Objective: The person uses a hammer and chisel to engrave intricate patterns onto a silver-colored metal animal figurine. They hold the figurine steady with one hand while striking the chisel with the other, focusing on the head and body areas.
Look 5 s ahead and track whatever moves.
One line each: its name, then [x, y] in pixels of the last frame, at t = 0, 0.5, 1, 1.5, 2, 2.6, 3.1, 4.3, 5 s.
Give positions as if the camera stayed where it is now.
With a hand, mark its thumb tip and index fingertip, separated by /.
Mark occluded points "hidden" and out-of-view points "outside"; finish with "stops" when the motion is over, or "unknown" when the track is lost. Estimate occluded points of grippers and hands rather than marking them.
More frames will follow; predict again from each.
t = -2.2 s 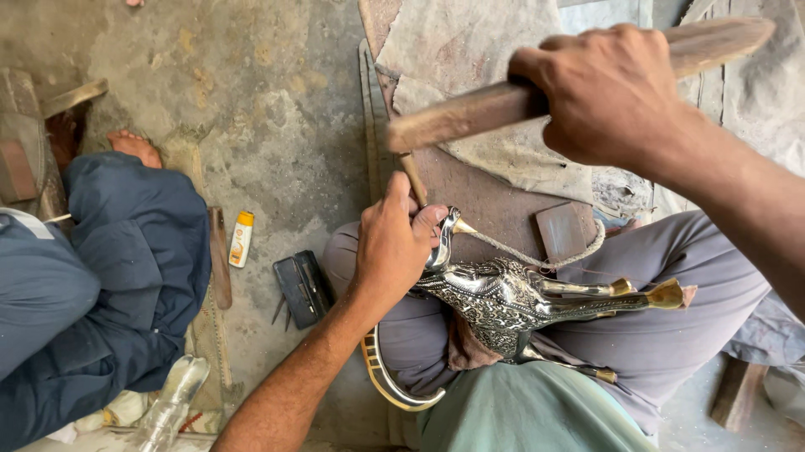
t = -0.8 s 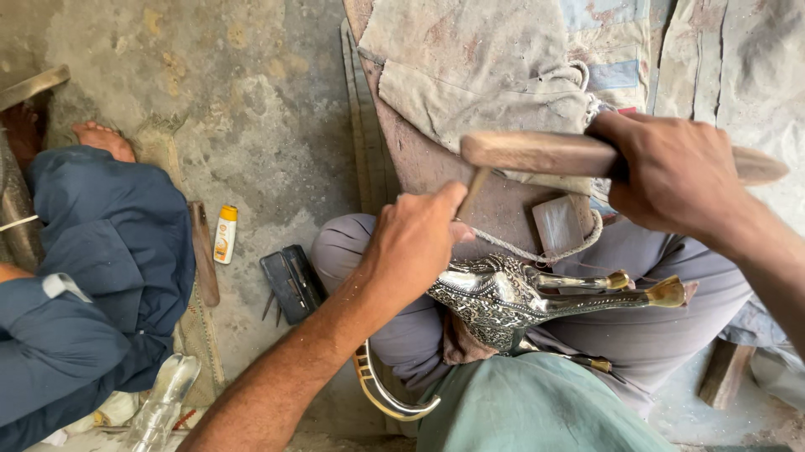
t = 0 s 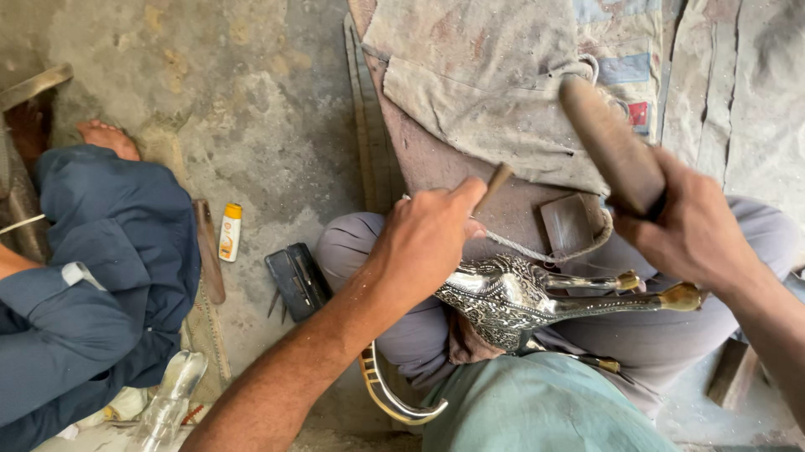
wooden mallet stick: [635, 176] [685, 164] [587, 132] [595, 112] [640, 180] [628, 281] [618, 349] [658, 234] [651, 183]
small wooden-handled chisel: [488, 195] [434, 184] [442, 188] [423, 213] [467, 204] [507, 220] [519, 233] [447, 219] [437, 207]
engraved silver horned animal figurine: [501, 298] [496, 297] [500, 295] [505, 290] [515, 296] [527, 301] [524, 311] [525, 319] [519, 312]
left hand: [485, 224]/[470, 207] [458, 212]/[432, 203] [456, 215]/[428, 194] [450, 223]/[419, 215] [478, 232]/[458, 203] [497, 248]/[492, 218] [492, 242]/[500, 228] [469, 238]/[441, 226] [460, 227]/[431, 218]
right hand: [625, 219]/[627, 179] [645, 208]/[672, 155] [597, 154]/[598, 111] [586, 124]/[571, 87] [643, 210]/[646, 171] [607, 334]/[649, 259] [582, 382]/[619, 313] [655, 271]/[691, 198] [652, 216]/[675, 133]

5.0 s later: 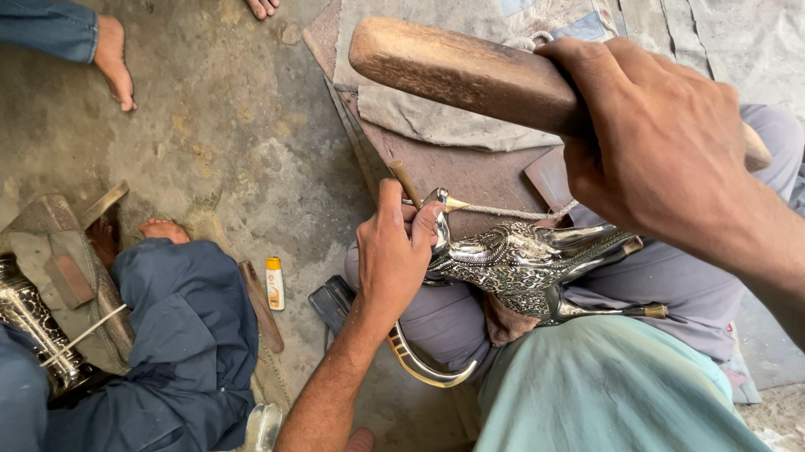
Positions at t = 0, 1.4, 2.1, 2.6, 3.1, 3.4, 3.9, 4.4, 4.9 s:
wooden mallet stick: [560, 98] [571, 116] [594, 160] [618, 169] [634, 178] [614, 192] [632, 236] [697, 199] [625, 70]
small wooden-handled chisel: [411, 191] [424, 192] [434, 197] [441, 197] [448, 202] [453, 207] [462, 218] [369, 170] [420, 142]
engraved silver horned animal figurine: [514, 266] [509, 255] [507, 258] [501, 257] [501, 257] [503, 259] [507, 263] [509, 256] [519, 254]
left hand: [437, 203]/[410, 203] [447, 207]/[422, 194] [452, 215]/[429, 198] [456, 219]/[435, 195] [460, 229]/[442, 197] [462, 231]/[447, 199] [458, 238]/[458, 205] [397, 182]/[381, 169] [444, 159]/[419, 150]
right hand: [577, 128]/[556, 48] [601, 140]/[568, 82] [626, 179]/[605, 114] [636, 199]/[632, 134] [634, 221]/[635, 154] [633, 223]/[642, 154] [646, 264]/[635, 198] [681, 241]/[706, 182] [616, 113]/[617, 40]

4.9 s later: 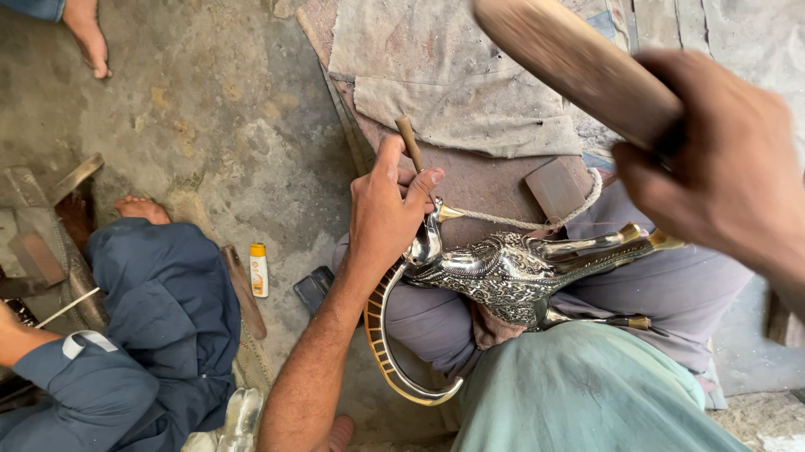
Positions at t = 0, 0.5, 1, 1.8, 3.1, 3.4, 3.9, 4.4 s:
wooden mallet stick: [635, 103] [571, 66] [548, 74] [544, 61] [579, 119] [601, 150] [740, 155] [697, 153]
small wooden-handled chisel: [414, 151] [416, 165] [411, 160] [412, 167] [425, 190] [431, 194] [403, 147] [451, 159]
engraved silver horned animal figurine: [509, 276] [505, 278] [501, 278] [496, 269] [493, 261] [493, 261] [482, 267] [486, 268]
left hand: [439, 170]/[412, 158] [439, 174]/[413, 163] [436, 175]/[409, 164] [436, 185]/[411, 176] [446, 209]/[423, 195] [450, 215]/[428, 197] [422, 175]/[412, 153] [448, 196]/[446, 166]
right hand: [621, 145]/[631, 71] [569, 71]/[545, 43] [576, 95]/[555, 51] [572, 100]/[535, 59] [603, 140]/[576, 79] [626, 172]/[596, 115] [662, 224]/[656, 170] [668, 251]/[661, 176]

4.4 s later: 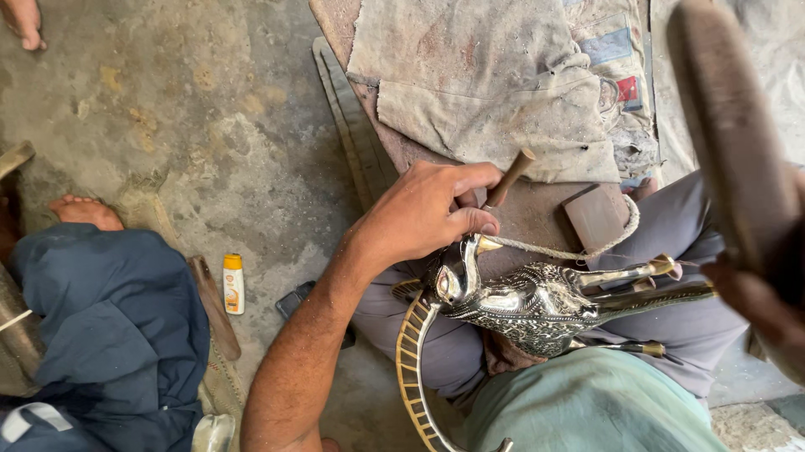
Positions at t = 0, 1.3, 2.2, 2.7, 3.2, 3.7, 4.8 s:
wooden mallet stick: [748, 188] [760, 175] [754, 174] [664, 224] [771, 187] [669, 249] [765, 217]
small wooden-handled chisel: [503, 186] [497, 190] [487, 187] [495, 201] [494, 203] [496, 214] [500, 217]
engraved silver horned animal figurine: [536, 306] [555, 305] [560, 301] [560, 299] [568, 302] [565, 303] [563, 311]
left hand: [500, 228]/[494, 192] [498, 228]/[487, 194] [498, 227]/[464, 204] [501, 236]/[466, 211] [506, 242]/[471, 216] [503, 248]/[476, 219] [504, 259]/[480, 228]
right hand: [708, 285]/[706, 208] [700, 265]/[692, 187] [699, 261]/[696, 183] [687, 266]/[681, 192] [696, 273]/[702, 202] [699, 289]/[698, 223] [710, 298]/[717, 246]

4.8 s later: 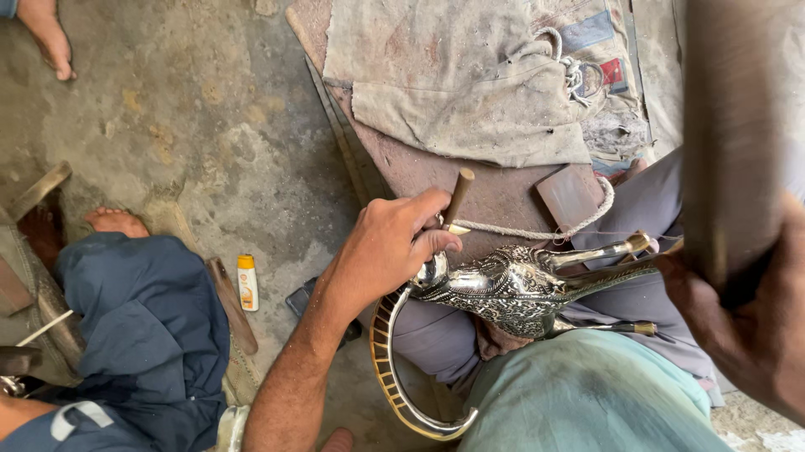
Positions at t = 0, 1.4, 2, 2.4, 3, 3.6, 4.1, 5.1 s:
wooden mallet stick: [733, 188] [700, 222] [756, 225] [731, 238] [728, 244] [733, 215] [620, 96] [403, 61]
small wooden-handled chisel: [455, 203] [467, 222] [469, 211] [477, 223] [473, 223] [372, 192] [386, 193] [365, 204]
left hand: [461, 244]/[438, 216] [468, 253]/[448, 227] [468, 250]/[448, 221] [476, 256]/[461, 223] [473, 260]/[462, 227] [408, 213]/[391, 200] [411, 211]/[393, 205] [397, 210]/[383, 220]
right hand: [682, 274]/[690, 221] [640, 294]/[691, 228] [672, 296]/[737, 245] [637, 296]/[698, 237] [660, 298]/[715, 249] [686, 296]/[710, 235] [609, 152]/[626, 85] [426, 53]/[416, 51]

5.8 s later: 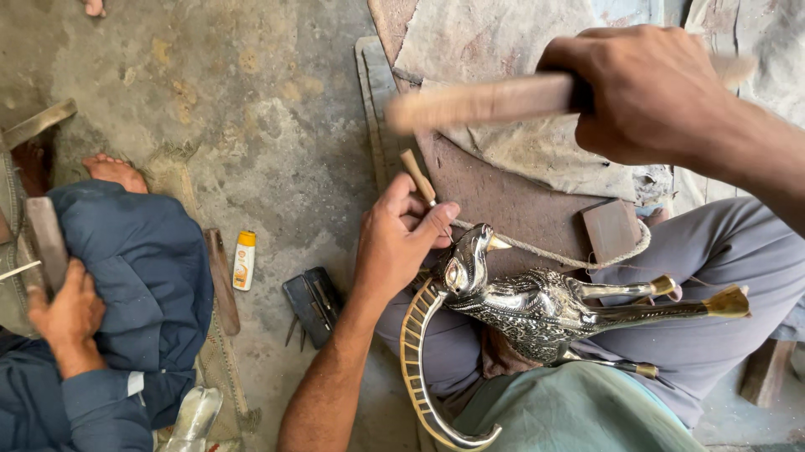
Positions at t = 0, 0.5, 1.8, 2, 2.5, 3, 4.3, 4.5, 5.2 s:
wooden mallet stick: [572, 92] [564, 91] [564, 106] [589, 237] [644, 201] [597, 128] [662, 85] [602, 80] [587, 65]
small wooden-handled chisel: [426, 191] [438, 190] [394, 205] [347, 234] [383, 235] [432, 225] [454, 176] stops
engraved silver horned animal figurine: [541, 314] [541, 314] [541, 314] [541, 314] [541, 314] [527, 307] [524, 302] stops
left hand: [457, 203]/[436, 201] [465, 209]/[443, 202] [420, 214]/[403, 204] [372, 233]/[355, 225] [409, 247]/[395, 231] [460, 238]/[437, 234] [480, 201]/[452, 176] [480, 199]/[452, 181] [480, 201]/[456, 188]
right hand: [600, 96]/[566, 75] [590, 93]/[568, 73] [594, 123]/[588, 96] [585, 219]/[555, 200] [645, 217]/[629, 170] [609, 135]/[585, 109] [679, 108]/[658, 56] [617, 89]/[583, 57] [614, 89]/[593, 69]

